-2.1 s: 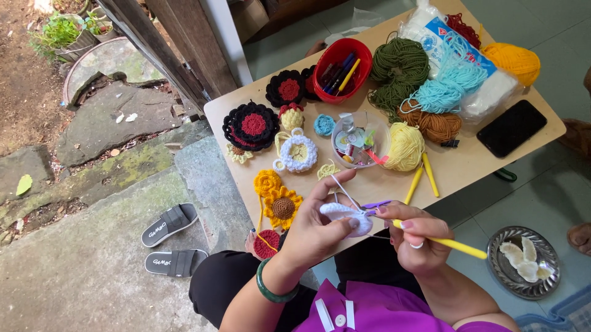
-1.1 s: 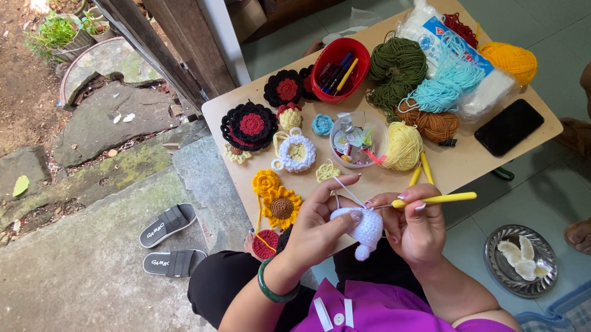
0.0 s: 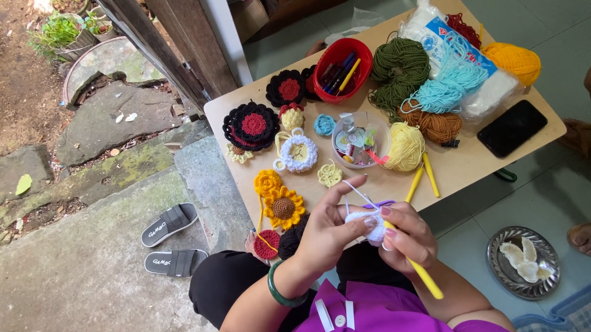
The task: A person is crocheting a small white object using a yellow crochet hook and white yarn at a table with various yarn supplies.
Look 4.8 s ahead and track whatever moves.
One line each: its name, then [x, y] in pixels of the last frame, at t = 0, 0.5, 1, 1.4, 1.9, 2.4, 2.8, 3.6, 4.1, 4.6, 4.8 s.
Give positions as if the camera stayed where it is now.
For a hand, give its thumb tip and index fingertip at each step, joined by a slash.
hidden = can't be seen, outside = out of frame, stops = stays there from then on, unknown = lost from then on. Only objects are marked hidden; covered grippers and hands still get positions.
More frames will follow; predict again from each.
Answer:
yellow crochet hook: [409, 258] [440, 217] [397, 249] [431, 234] [428, 203] [434, 218] [434, 215] [423, 202] [434, 224] [411, 254] [409, 258]
small white crochet piece: [368, 227] [356, 221] [364, 223] [355, 227] [353, 231] [352, 228] [346, 233] [361, 231] [350, 227] [368, 222] [373, 227]
left hand: [370, 222]/[364, 179] [353, 215]/[351, 170] [373, 227]/[364, 184] [360, 221]/[348, 171] [360, 227]/[360, 173] [353, 219]/[353, 174] [350, 222]/[359, 177] [357, 216]/[349, 169] [349, 216]/[341, 173] [365, 216]/[345, 181] [370, 225]/[357, 176]
right hand: [384, 238]/[391, 236] [424, 218]/[413, 215] [373, 233]/[379, 231] [410, 234]/[410, 228] [427, 210]/[410, 208] [422, 224]/[409, 216] [424, 223]/[409, 217] [417, 207]/[402, 204] [414, 229]/[401, 223] [387, 238]/[391, 231] [386, 244]/[392, 238]

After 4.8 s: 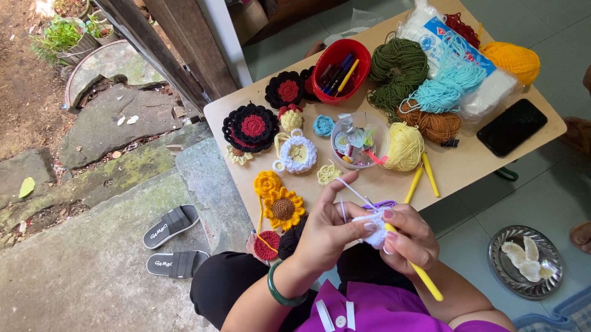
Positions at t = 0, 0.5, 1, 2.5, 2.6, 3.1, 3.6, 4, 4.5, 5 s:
yellow crochet hook: [409, 258] [436, 215] [404, 258] [426, 205] [430, 206] [432, 241] [436, 231] [418, 249] [430, 238] [436, 216]
small white crochet piece: [373, 228] [355, 214] [365, 230] [362, 234] [359, 233] [355, 228] [370, 229] [376, 230] [370, 229] [366, 234]
left hand: [369, 225]/[356, 177] [355, 211]/[347, 166] [371, 231]/[360, 176] [353, 213]/[346, 170] [353, 214]/[345, 171] [350, 214]/[340, 176] [363, 222]/[345, 180] [368, 218]/[347, 174] [363, 217]/[343, 172] [362, 218]/[345, 171]
right hand: [385, 244]/[391, 238] [422, 217]/[414, 215] [380, 247]/[383, 243] [424, 209]/[409, 205] [425, 212]/[410, 207] [409, 237]/[405, 227] [412, 226]/[412, 221] [393, 238]/[399, 229] [406, 231]/[403, 224] [424, 221]/[414, 213]

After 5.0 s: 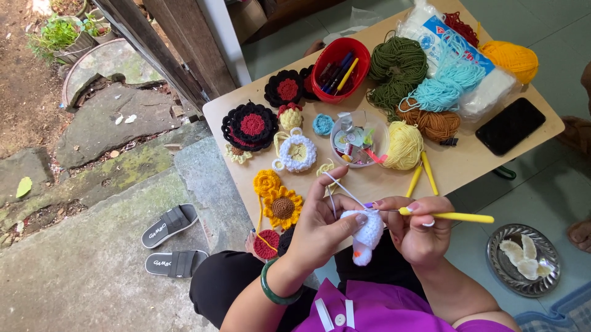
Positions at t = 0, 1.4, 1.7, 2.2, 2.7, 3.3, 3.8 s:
yellow crochet hook: [436, 215] [436, 234] [428, 247] [408, 256] [437, 243] [406, 246] [421, 246]
small white crochet piece: [366, 232] [356, 230] [357, 224] [372, 227] [356, 231] [357, 223] [357, 228]
left hand: [361, 217]/[345, 170] [356, 215]/[327, 165] [355, 214]/[326, 171] [369, 222]/[332, 171] [354, 220]/[335, 158] [358, 221]/[335, 167] [361, 224]/[336, 163]
right hand: [424, 219]/[414, 212] [419, 238]/[411, 227] [402, 244]/[400, 232] [386, 245]/[390, 237] [416, 242]/[409, 232] [383, 231]/[379, 228] [402, 244]/[403, 238]

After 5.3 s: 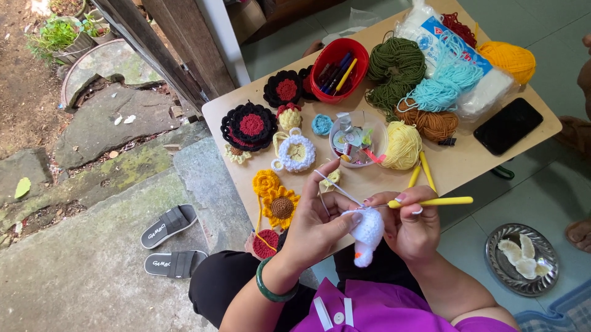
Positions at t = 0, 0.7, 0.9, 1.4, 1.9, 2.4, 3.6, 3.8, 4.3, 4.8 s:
yellow crochet hook: [421, 203] [426, 241] [408, 255] [437, 247] [419, 242] [427, 246] [428, 212] [422, 199] [439, 226] [423, 255]
small white crochet piece: [366, 232] [355, 228] [368, 217] [364, 238] [359, 227] [359, 236] [365, 227] [361, 232] [355, 222] [357, 222]
left hand: [361, 219]/[337, 162] [350, 215]/[329, 170] [361, 214]/[332, 175] [357, 230]/[350, 166] [360, 219]/[340, 169] [362, 228]/[346, 171] [366, 216]/[341, 165] [358, 214]/[340, 164] [348, 213]/[335, 170] [354, 211]/[329, 172]
right hand: [417, 207]/[403, 203] [398, 237]/[394, 229] [384, 246]/[387, 236] [416, 247]/[414, 237] [393, 235]/[393, 229] [407, 250]/[404, 240] [418, 215]/[402, 208] [418, 203]/[405, 201] [412, 225]/[411, 221] [395, 244]/[401, 237]

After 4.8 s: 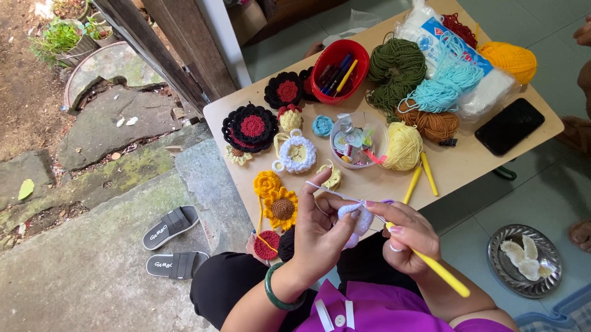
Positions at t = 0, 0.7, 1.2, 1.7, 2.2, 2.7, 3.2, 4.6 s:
yellow crochet hook: [423, 255] [440, 247] [426, 206] [408, 266] [437, 233] [417, 191] [431, 215] [420, 210]
small white crochet piece: [357, 222] [363, 235] [361, 224] [367, 241] [356, 231] [352, 230] [350, 226] [365, 222]
left hand: [354, 211]/[329, 172] [357, 230]/[348, 164] [357, 220]/[333, 162] [371, 237]/[352, 172] [356, 221]/[341, 164] [356, 228]/[356, 174] [350, 219]/[348, 173] [363, 209]/[335, 169]
right hand: [395, 244]/[401, 238] [417, 245]/[419, 236] [422, 209]/[407, 206] [385, 258]/[387, 253] [417, 232]/[415, 226] [418, 195]/[402, 196] [417, 219]/[406, 212] [405, 209]/[393, 207]

